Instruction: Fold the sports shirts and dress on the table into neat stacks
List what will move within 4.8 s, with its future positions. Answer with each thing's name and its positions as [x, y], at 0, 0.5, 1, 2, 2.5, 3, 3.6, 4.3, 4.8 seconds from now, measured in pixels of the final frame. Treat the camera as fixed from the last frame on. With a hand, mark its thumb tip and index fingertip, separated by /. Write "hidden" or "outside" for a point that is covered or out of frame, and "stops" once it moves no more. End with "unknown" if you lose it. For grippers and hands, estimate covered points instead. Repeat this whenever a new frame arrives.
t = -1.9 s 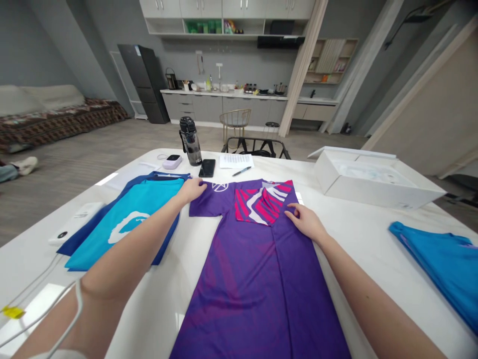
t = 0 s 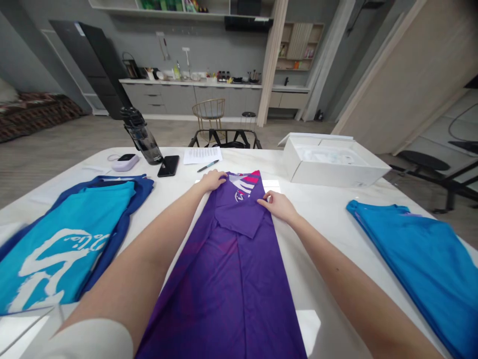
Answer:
purple sports shirt: [233, 254] [232, 249] [240, 249] [239, 284] [235, 293] [233, 305] [237, 326] [240, 316] [240, 311]
left hand: [225, 180]/[226, 177] [219, 169]/[222, 170] [229, 182]/[233, 178] [230, 225]/[233, 213] [217, 293]/[218, 277] outside/[181, 351] outside outside outside
right hand: [258, 200]/[264, 201] [261, 193]/[264, 196] [260, 186]/[262, 180] [240, 245]/[243, 226] [235, 258]/[232, 246] [210, 326]/[198, 314] outside outside outside

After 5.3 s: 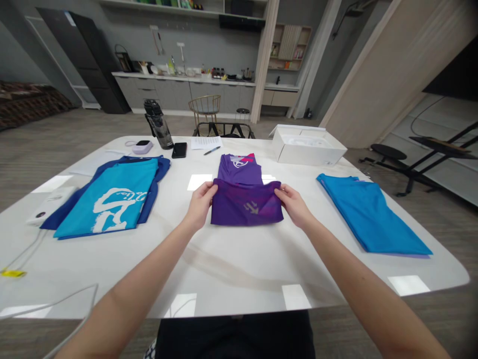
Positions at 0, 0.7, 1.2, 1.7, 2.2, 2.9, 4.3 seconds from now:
purple sports shirt: [245, 196] [242, 174] [241, 180] stops
left hand: [218, 189]/[220, 192] [228, 146]/[228, 147] [227, 157]/[224, 155] [231, 155]/[234, 148] [236, 161]/[232, 157] [243, 179]/[238, 172] [215, 202]/[222, 199]
right hand: [275, 191]/[273, 194] [261, 158]/[261, 155] [250, 156]/[252, 159] [253, 154]/[255, 149] [243, 161]/[248, 157] unknown

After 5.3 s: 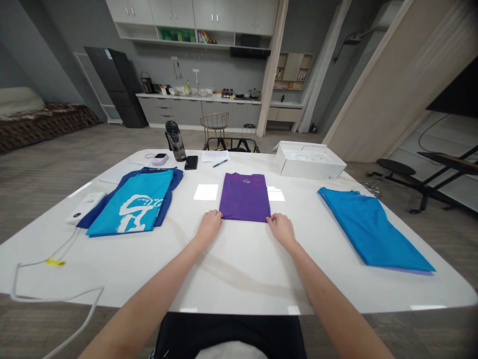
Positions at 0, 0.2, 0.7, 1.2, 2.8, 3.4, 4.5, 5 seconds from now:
purple sports shirt: [245, 196] [244, 212] [244, 235] [245, 237] [370, 239] [366, 228] stops
left hand: [219, 220]/[222, 219] [215, 243]/[219, 245] [217, 251]/[219, 248] [226, 207]/[220, 201] unknown
right hand: [269, 218]/[271, 223] [272, 237]/[275, 244] [275, 246]/[277, 244] [258, 208]/[264, 211] [390, 206]/[385, 208] [358, 201]/[359, 196] [175, 209]/[173, 208] [192, 212]/[191, 213]

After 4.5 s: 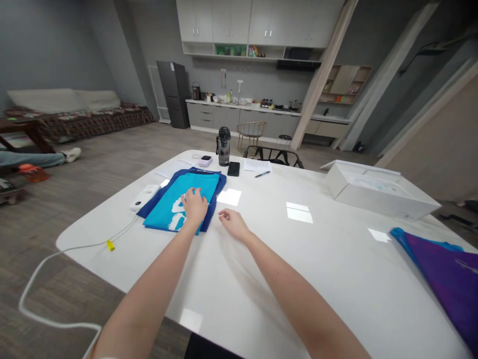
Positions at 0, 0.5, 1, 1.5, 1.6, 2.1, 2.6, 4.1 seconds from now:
turquoise shirt with white print: [183, 201] [182, 199] [256, 218] [289, 240] [290, 243] [317, 245] [326, 257] [299, 255]
left hand: [203, 197]/[202, 190] [203, 191]/[205, 191] [296, 245]/[301, 249] [281, 222]/[271, 212] [282, 222]/[272, 211] [314, 225]/[310, 215] [330, 228]/[321, 220] [294, 222]/[298, 217]
right hand: [222, 217]/[219, 215] [241, 226]/[238, 225] [306, 235]/[301, 233] [312, 251]/[309, 249] [310, 261]/[308, 254] [311, 268]/[314, 270] [345, 308]/[331, 304] [316, 254]/[317, 257]

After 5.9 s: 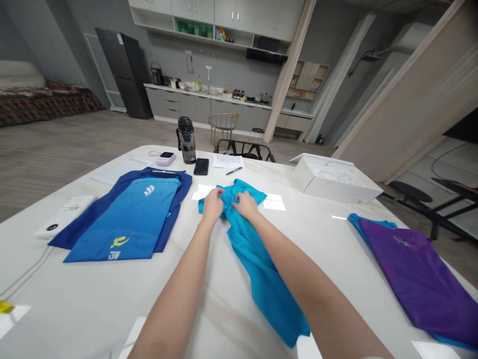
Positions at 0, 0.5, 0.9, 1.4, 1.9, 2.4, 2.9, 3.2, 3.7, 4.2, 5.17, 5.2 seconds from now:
turquoise shirt with white print: [250, 244] [256, 237] [267, 231] [267, 230] [268, 230] [262, 223] [265, 219] [268, 222] [274, 234] [276, 241] [287, 287] [287, 287]
left hand: [215, 200]/[221, 190] [238, 209]/[229, 199] [239, 211]/[227, 198] [239, 211]/[226, 198] [238, 215]/[226, 201] [245, 196]/[238, 189] [280, 237]/[278, 228] [287, 281]/[289, 266] [249, 291]/[260, 288] [260, 326]/[260, 304] outside outside
right hand: [232, 203]/[236, 200] [292, 205]/[293, 208] [310, 209]/[311, 206] [303, 208]/[304, 208] [309, 213]/[308, 206] [281, 204]/[283, 197] [281, 202]/[283, 195] [291, 210]/[289, 205] [282, 275]/[275, 268] [270, 310]/[273, 291] outside outside

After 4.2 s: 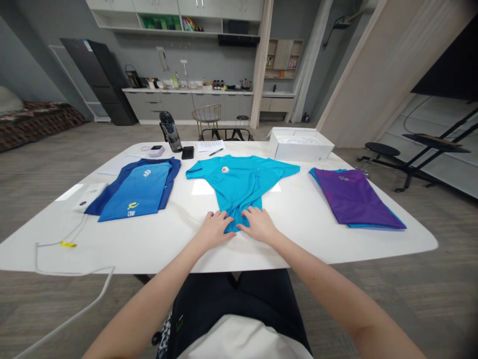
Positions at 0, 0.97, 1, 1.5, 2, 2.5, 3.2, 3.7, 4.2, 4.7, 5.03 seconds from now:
turquoise shirt with white print: [240, 184] [246, 207] [246, 206] [249, 210] [248, 215] [248, 214] [245, 214] [246, 210] [249, 210] [250, 201] [241, 197]
left hand: [233, 232]/[234, 223] [194, 254]/[203, 255] [194, 256]/[202, 257] [231, 207]/[231, 199] [225, 188]/[221, 181] [225, 188]/[221, 181] [207, 172]/[201, 169] [237, 165]/[234, 159] [257, 161]/[258, 160] [258, 158]/[258, 157] [247, 150]/[249, 157]
right hand: [240, 225]/[244, 217] [301, 255]/[301, 257] [302, 255]/[303, 257] [274, 208]/[273, 207] [278, 194]/[280, 187] [277, 192]/[280, 186] [278, 176]/[290, 175] [287, 173]/[292, 171] [298, 168]/[300, 167] [288, 154]/[292, 158] [249, 146]/[248, 150]

